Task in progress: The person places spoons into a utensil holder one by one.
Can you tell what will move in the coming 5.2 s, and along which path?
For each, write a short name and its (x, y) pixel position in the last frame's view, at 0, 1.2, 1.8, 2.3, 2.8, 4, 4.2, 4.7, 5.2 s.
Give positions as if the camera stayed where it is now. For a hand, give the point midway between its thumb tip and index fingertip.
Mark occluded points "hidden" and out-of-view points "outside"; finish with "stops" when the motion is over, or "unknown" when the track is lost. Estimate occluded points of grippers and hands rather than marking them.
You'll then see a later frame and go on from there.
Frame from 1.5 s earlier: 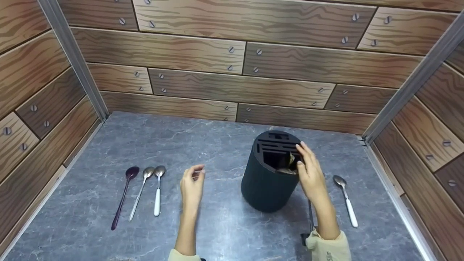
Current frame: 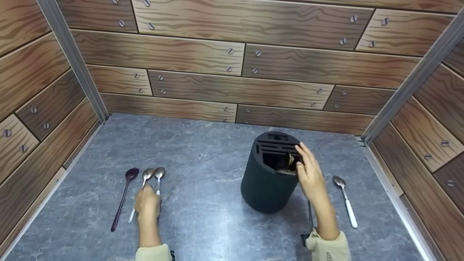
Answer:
white-handled steel spoon: (158, 191) (158, 190) (160, 187) (163, 184) (168, 177) (185, 165) (188, 165) (195, 161) (206, 158)
left hand: (164, 196) (167, 196) (168, 194) (171, 188) (177, 181) (191, 171) (195, 171) (203, 167) (214, 165)

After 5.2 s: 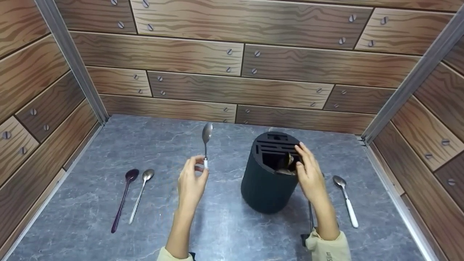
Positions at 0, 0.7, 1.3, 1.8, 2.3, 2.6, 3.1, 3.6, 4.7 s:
white-handled steel spoon: (206, 159) (219, 154) (234, 148) (249, 140) (263, 139) (269, 140) (274, 150) (281, 157) (281, 157)
left hand: (214, 166) (227, 162) (241, 155) (256, 147) (269, 146) (274, 148) (279, 155) (269, 159) (234, 168)

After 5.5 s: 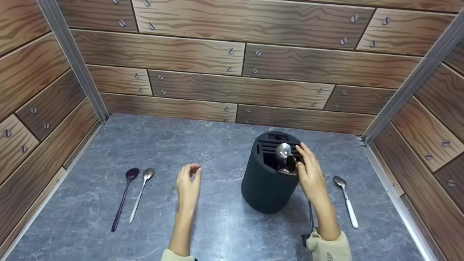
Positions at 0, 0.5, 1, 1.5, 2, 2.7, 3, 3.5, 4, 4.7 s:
all-metal silver spoon: (140, 194) (140, 194) (140, 194) (140, 194) (140, 194) (140, 194) (142, 193) (149, 188) (157, 180) (166, 173)
left hand: (208, 170) (194, 172) (177, 176) (160, 181) (151, 192) (148, 193) (149, 193) (156, 190) (164, 184) (174, 178)

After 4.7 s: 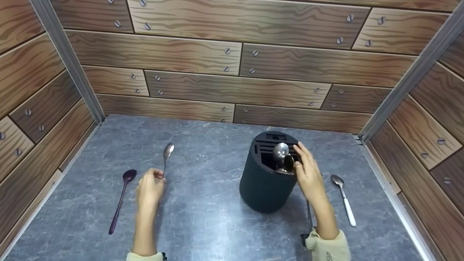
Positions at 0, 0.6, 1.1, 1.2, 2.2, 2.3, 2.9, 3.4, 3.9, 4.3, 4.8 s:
all-metal silver spoon: (164, 174) (173, 167) (186, 163) (188, 162) (217, 159) (220, 158) (231, 148) (246, 136) (263, 146) (268, 154) (271, 164)
left hand: (172, 179) (181, 172) (194, 168) (196, 168) (225, 165) (228, 165) (239, 154) (253, 142) (269, 149) (274, 158) (259, 165)

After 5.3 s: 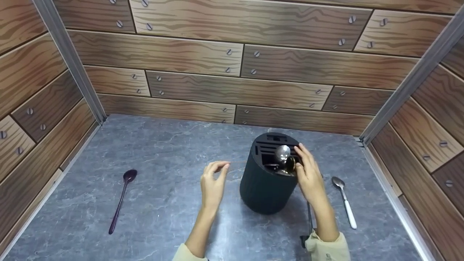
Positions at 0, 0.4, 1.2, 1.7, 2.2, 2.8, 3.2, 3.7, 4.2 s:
long purple spoon: (121, 201) (121, 201) (121, 201) (121, 201) (121, 201) (121, 200) (122, 200) (124, 199) (129, 193)
left hand: (236, 166) (221, 167) (188, 168) (167, 172) (152, 184) (133, 199) (132, 199) (133, 200) (137, 195)

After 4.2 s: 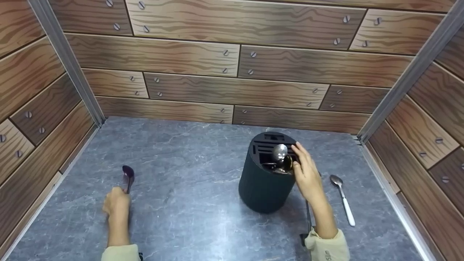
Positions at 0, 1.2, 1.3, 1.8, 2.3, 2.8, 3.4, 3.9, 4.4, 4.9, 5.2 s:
long purple spoon: (128, 194) (150, 176) (151, 176) (161, 172) (173, 166) (191, 161) (206, 154) (217, 145) (230, 133) (254, 141) (263, 149)
left hand: (137, 197) (160, 178) (161, 177) (170, 174) (183, 169) (200, 164) (216, 158) (226, 151) (239, 140) (259, 143) (269, 154)

